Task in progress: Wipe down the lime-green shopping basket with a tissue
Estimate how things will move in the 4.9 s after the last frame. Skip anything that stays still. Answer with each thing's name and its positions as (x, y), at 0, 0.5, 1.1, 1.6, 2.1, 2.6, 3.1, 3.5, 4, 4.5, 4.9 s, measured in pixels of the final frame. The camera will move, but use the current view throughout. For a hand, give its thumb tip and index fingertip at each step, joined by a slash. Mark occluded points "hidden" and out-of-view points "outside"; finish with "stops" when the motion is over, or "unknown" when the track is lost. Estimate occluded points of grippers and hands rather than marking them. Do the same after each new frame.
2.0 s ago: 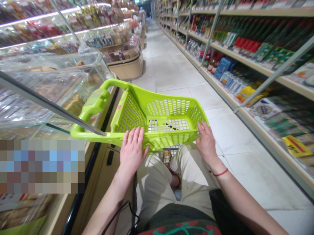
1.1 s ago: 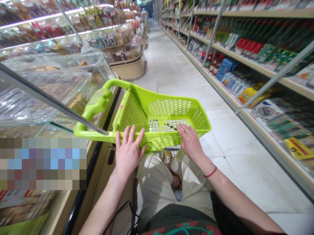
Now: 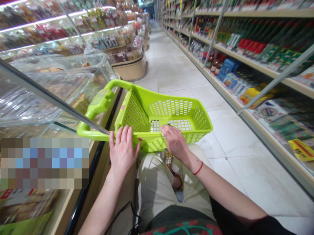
white tissue: (162, 130) (142, 134) (149, 134) (138, 133) (133, 131) (149, 132) (141, 133) (139, 135) (146, 135) (139, 135) (148, 134)
left hand: (139, 142)/(131, 127) (137, 142)/(131, 127) (137, 142)/(129, 126) (137, 142)/(128, 126) (132, 141)/(128, 127) (137, 141)/(127, 126) stops
right hand: (169, 137)/(160, 128) (145, 137)/(139, 127) (152, 137)/(146, 126) (143, 137)/(136, 131) (132, 138)/(128, 128) (153, 139)/(144, 131) (144, 140)/(137, 131) (144, 138)/(138, 128) (149, 139)/(143, 130) (145, 138)/(138, 130) (153, 138)/(146, 129)

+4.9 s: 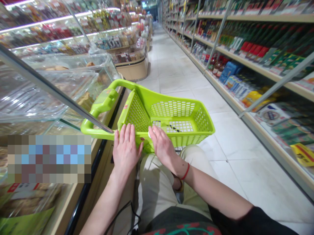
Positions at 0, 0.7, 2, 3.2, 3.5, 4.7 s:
white tissue: (150, 134) (157, 133) (168, 132) (158, 132) (168, 133) (172, 132)
left hand: (141, 141)/(133, 125) (145, 143)/(140, 127) stops
right hand: (155, 138)/(149, 128) (162, 139)/(155, 129) (174, 141)/(165, 129) (162, 139)/(154, 129) (175, 140)/(166, 129) (179, 140)/(169, 130)

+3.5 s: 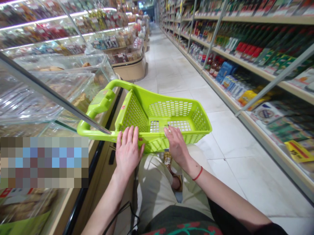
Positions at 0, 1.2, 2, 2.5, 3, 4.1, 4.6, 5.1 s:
white tissue: (166, 133) (170, 131) (171, 131) (167, 130) (182, 131) (180, 131) (190, 131) (206, 131)
left hand: (143, 142)/(137, 127) (143, 143)/(137, 127) (154, 146)/(152, 130) stops
right hand: (173, 139)/(164, 129) (177, 139)/(167, 130) (177, 138)/(169, 129) (174, 137)/(165, 128) (187, 137)/(178, 127) (186, 137)/(177, 129) (196, 138)/(188, 126) (208, 136)/(203, 126)

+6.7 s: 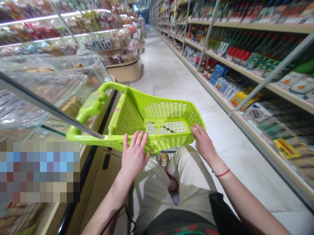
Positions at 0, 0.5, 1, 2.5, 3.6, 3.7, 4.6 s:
white tissue: (193, 132) (192, 132) (174, 132) (188, 133) (187, 133) (192, 134) (173, 135)
left hand: (149, 149)/(147, 133) (148, 147)/(147, 134) (146, 147)/(146, 133) (138, 145)/(137, 133) (134, 145)/(133, 134) (134, 145)/(133, 133) (135, 145)/(132, 131)
right hand: (197, 136)/(188, 127) (195, 135)/(189, 128) (181, 137)/(171, 131) (191, 136)/(183, 128) (191, 139)/(183, 128) (194, 138)/(188, 127) (178, 140)/(170, 129)

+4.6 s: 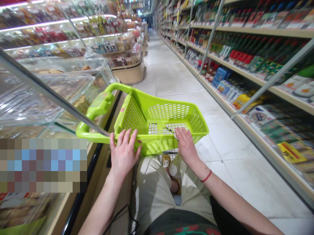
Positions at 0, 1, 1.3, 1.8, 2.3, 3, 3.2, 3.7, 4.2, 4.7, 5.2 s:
white tissue: (176, 135) (138, 137) (140, 138) (134, 135) (155, 135) (164, 134) (142, 134) (164, 134) (145, 134) (137, 137) (146, 137)
right hand: (181, 140)/(173, 129) (143, 140)/(138, 129) (145, 141)/(139, 130) (138, 141)/(132, 130) (158, 141)/(152, 130) (169, 141)/(160, 130) (147, 140)/(139, 130) (168, 140)/(160, 132) (148, 141)/(141, 131) (141, 140)/(135, 129) (148, 139)/(144, 130)

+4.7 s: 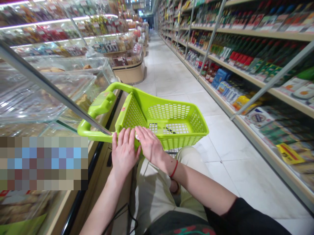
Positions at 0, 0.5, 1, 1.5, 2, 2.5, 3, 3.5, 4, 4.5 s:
white tissue: (137, 136) (147, 136) (146, 136) (138, 136) (152, 136) (151, 136) (152, 135) (153, 135) (164, 135) (164, 135)
right hand: (142, 139)/(136, 129) (149, 139)/(144, 129) (149, 140)/(143, 130) (142, 140)/(137, 129) (154, 141)/(149, 130) (155, 142)/(148, 131) (156, 142)/(148, 131) (160, 141)/(152, 130) (170, 141)/(163, 130) (170, 141)/(161, 131)

